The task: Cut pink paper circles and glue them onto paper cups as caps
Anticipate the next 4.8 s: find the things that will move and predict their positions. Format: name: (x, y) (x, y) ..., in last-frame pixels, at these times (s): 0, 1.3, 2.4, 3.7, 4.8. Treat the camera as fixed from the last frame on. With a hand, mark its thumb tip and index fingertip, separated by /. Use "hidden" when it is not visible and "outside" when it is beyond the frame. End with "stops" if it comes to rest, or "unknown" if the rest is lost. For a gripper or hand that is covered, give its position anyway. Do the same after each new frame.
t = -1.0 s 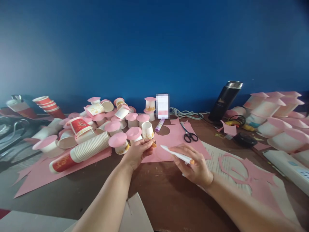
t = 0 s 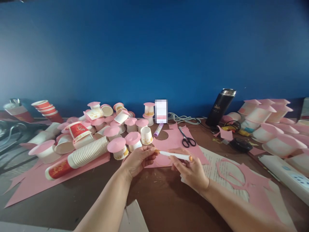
white marker with orange end: (176, 155) (199, 137) (202, 139) stops
small orange marker cap: (157, 152) (194, 131) stops
black-handled scissors: (185, 139) (185, 139) (185, 139) (188, 137) (189, 132)
flat white cardboard box: (129, 222) (129, 222) (129, 222) hidden (124, 212)
left hand: (155, 149)/(156, 150) (160, 149)/(158, 155) (189, 143)/(184, 152) unknown
right hand: (171, 158)/(167, 151) (203, 132)/(196, 134) (155, 219)/(159, 217) (189, 134)/(187, 134) (188, 134)/(187, 134)

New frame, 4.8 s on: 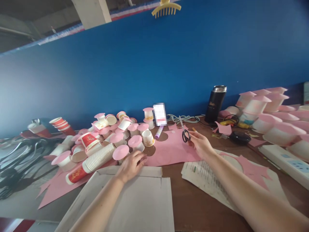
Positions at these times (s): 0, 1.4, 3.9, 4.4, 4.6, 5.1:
black-handled scissors: (184, 131) (187, 131) (177, 144) stops
pink paper sheet with circular cutouts: (170, 148) hidden hidden (158, 136) stops
flat white cardboard box: (129, 203) (119, 195) stops
right hand: (185, 132)/(185, 133) (191, 132)/(190, 132) (176, 147)/(175, 150) (177, 147)/(174, 150) (175, 149)/(173, 149) (173, 150)/(172, 149)

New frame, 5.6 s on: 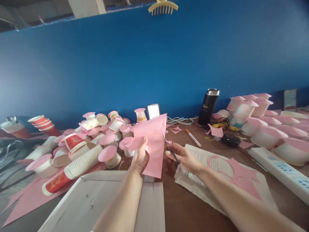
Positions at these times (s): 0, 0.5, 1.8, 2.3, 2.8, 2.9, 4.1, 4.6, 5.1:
left hand: (149, 139)/(151, 136) (151, 139)/(152, 137) (147, 136)/(149, 136) (146, 139)/(146, 135) (146, 136)/(146, 134) (146, 136)/(146, 134) (148, 145)/(147, 140) (148, 139)/(148, 137) (148, 140)/(148, 135)

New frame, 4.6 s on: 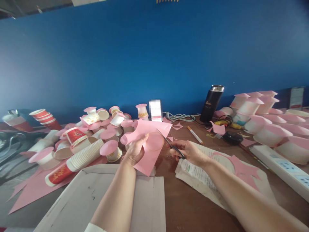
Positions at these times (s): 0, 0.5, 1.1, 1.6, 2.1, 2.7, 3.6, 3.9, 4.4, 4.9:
black-handled scissors: (171, 144) (171, 145) (170, 145) (171, 145) (172, 146) (174, 147) (174, 146) (174, 146) (174, 147) (179, 139)
pink paper sheet with circular cutouts: (151, 138) (151, 138) (151, 138) (150, 138) (151, 138) (152, 139) (154, 140) (154, 141) (154, 142) (158, 131)
left hand: (149, 134)/(150, 132) (149, 135)/(150, 130) (149, 135)/(150, 130) (148, 141)/(149, 135) unknown
right hand: (170, 151)/(167, 149) (170, 151)/(167, 149) (170, 151)/(165, 148) (171, 151)/(166, 147) (171, 152)/(168, 151) (175, 153)/(175, 156) (173, 153)/(176, 157) (174, 153)/(177, 158) (175, 154)/(175, 156) (177, 141)/(172, 139)

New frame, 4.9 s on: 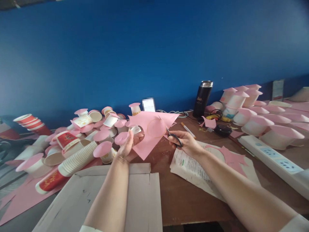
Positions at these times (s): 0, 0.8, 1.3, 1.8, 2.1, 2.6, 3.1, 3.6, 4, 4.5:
black-handled scissors: (171, 135) (164, 136) (160, 139) (162, 139) (162, 139) (163, 139) (162, 139) (160, 144) (160, 144) (161, 150)
pink paper sheet with circular cutouts: (151, 129) (160, 121) (152, 127) (153, 128) (152, 128) (153, 128) (151, 129) stops
left hand: (131, 129)/(145, 132) (155, 132)/(159, 131) (150, 133)/(153, 134) (152, 132)/(152, 132) (152, 132)/(151, 131) (151, 132)/(150, 131) (148, 131)/(148, 131) (145, 131)/(145, 132) (145, 133)/(145, 133) (145, 132)/(146, 136)
right hand: (169, 137)/(165, 136) (160, 141)/(158, 139) (157, 146)/(155, 142) (159, 144)/(157, 144) (159, 144)/(163, 149) (159, 143)/(165, 149) (159, 143)/(162, 147) (159, 143)/(160, 148) (158, 145)/(159, 149) (160, 153)/(162, 145)

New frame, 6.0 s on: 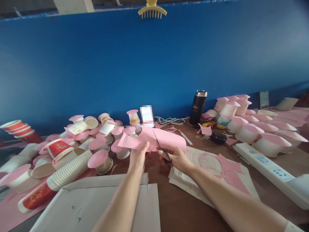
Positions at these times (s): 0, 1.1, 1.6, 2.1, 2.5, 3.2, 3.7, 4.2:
right hand: (159, 152)/(156, 149) (159, 153)/(156, 150) (160, 152)/(160, 156) (159, 152)/(160, 157) (159, 152)/(161, 157) (159, 152)/(157, 154) (157, 154)/(157, 157) (158, 155)/(159, 158)

